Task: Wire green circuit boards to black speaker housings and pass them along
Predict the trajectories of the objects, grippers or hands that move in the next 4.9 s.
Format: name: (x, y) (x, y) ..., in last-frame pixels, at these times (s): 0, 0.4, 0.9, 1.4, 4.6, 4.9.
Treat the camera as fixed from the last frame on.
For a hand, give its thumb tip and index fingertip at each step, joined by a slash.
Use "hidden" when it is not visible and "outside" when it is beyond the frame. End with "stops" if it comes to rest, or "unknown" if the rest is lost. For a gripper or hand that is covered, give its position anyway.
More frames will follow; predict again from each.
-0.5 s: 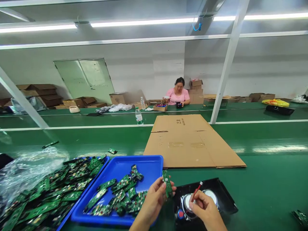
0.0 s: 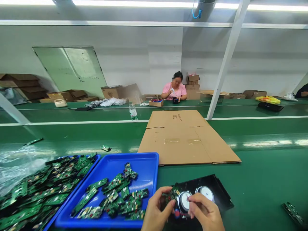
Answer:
black speaker housing with two drivers: (200, 201) (200, 201) (200, 201) (200, 201) (184, 193) (186, 195)
left hand: (174, 199)/(171, 191) (172, 197)/(166, 191) (167, 202)/(171, 191) (169, 205)/(177, 199) unknown

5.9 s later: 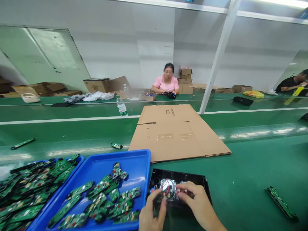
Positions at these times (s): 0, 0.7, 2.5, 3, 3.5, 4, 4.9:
green circuit board: (164, 194) (165, 194) (169, 204) (169, 202) (168, 202) (162, 193) (167, 194)
left hand: (162, 197)/(162, 190) (163, 197)/(164, 190) (168, 202)/(172, 193) unknown
right hand: (176, 192)/(174, 188) (173, 197)/(170, 193) (178, 197)/(175, 203) (180, 195)/(176, 201) (178, 197)/(175, 196) (179, 196)/(177, 196) (179, 196)/(174, 195)

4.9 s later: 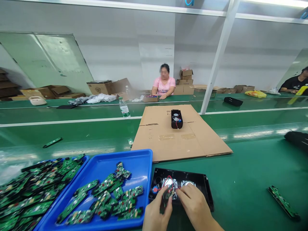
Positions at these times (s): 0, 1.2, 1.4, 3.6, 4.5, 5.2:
green circuit board: (168, 192) (170, 198) (171, 197) hidden hidden hidden
black speaker housing with two drivers: (177, 119) (177, 119) (177, 119) hidden (175, 144) (175, 144)
green circuit board: (131, 142) (131, 142) (131, 142) (128, 140) (155, 133) (142, 189)
left hand: (169, 198)/(169, 187) (170, 201)/(175, 190) (170, 202)/(176, 192) (133, 144)/(131, 146) (153, 141)/(156, 140) (143, 185)/(142, 185)
right hand: (180, 193)/(176, 193) (181, 193)/(178, 191) (181, 192)/(173, 183) unknown

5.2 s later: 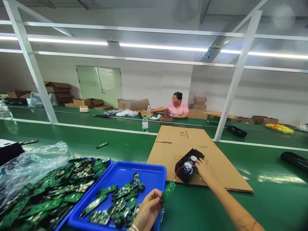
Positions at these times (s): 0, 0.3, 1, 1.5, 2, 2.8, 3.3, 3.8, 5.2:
black speaker housing with two drivers: (189, 166) (200, 185) (219, 227) (217, 223) (217, 223) (217, 223) (217, 223) (217, 223) outside
green circuit board: (168, 191) (161, 188) (165, 194) (174, 204) (173, 201) (179, 207) (180, 205) (181, 203) (201, 212)
left hand: (162, 196)/(159, 197) (159, 195)/(157, 184) (163, 199)/(163, 196) (175, 217)/(176, 205) (174, 220)/(172, 212) (176, 222)/(177, 204) (173, 223)/(179, 206) (173, 220)/(177, 204) outside/(200, 215)
right hand: (200, 169)/(195, 166) (201, 193)/(199, 191) (190, 207)/(185, 200) (187, 217)/(181, 214) (185, 219)/(183, 227) (184, 221)/outside (185, 224)/outside (185, 223)/(182, 229) outside

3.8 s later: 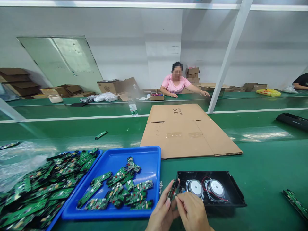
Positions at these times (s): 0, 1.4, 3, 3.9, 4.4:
black speaker housing with two drivers: (210, 189) (204, 200) stops
green circuit board: (172, 191) (188, 189) (183, 181) (185, 184) (189, 187)
left hand: (167, 199)/(171, 182) (191, 203)/(194, 188) (184, 185)/(185, 174) (185, 191)/(189, 178) (185, 191)/(194, 183)
right hand: (180, 199)/(177, 204) (202, 213)/(197, 209) (197, 190)/(188, 192) (196, 191)/(191, 197) (196, 191)/(195, 197)

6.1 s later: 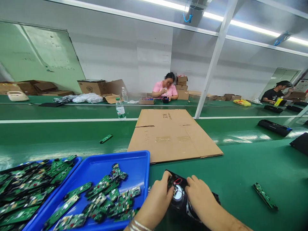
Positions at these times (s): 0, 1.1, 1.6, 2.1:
green circuit board: (170, 182) (176, 188) stops
left hand: (170, 188)/(173, 181) (180, 187)/(174, 184) unknown

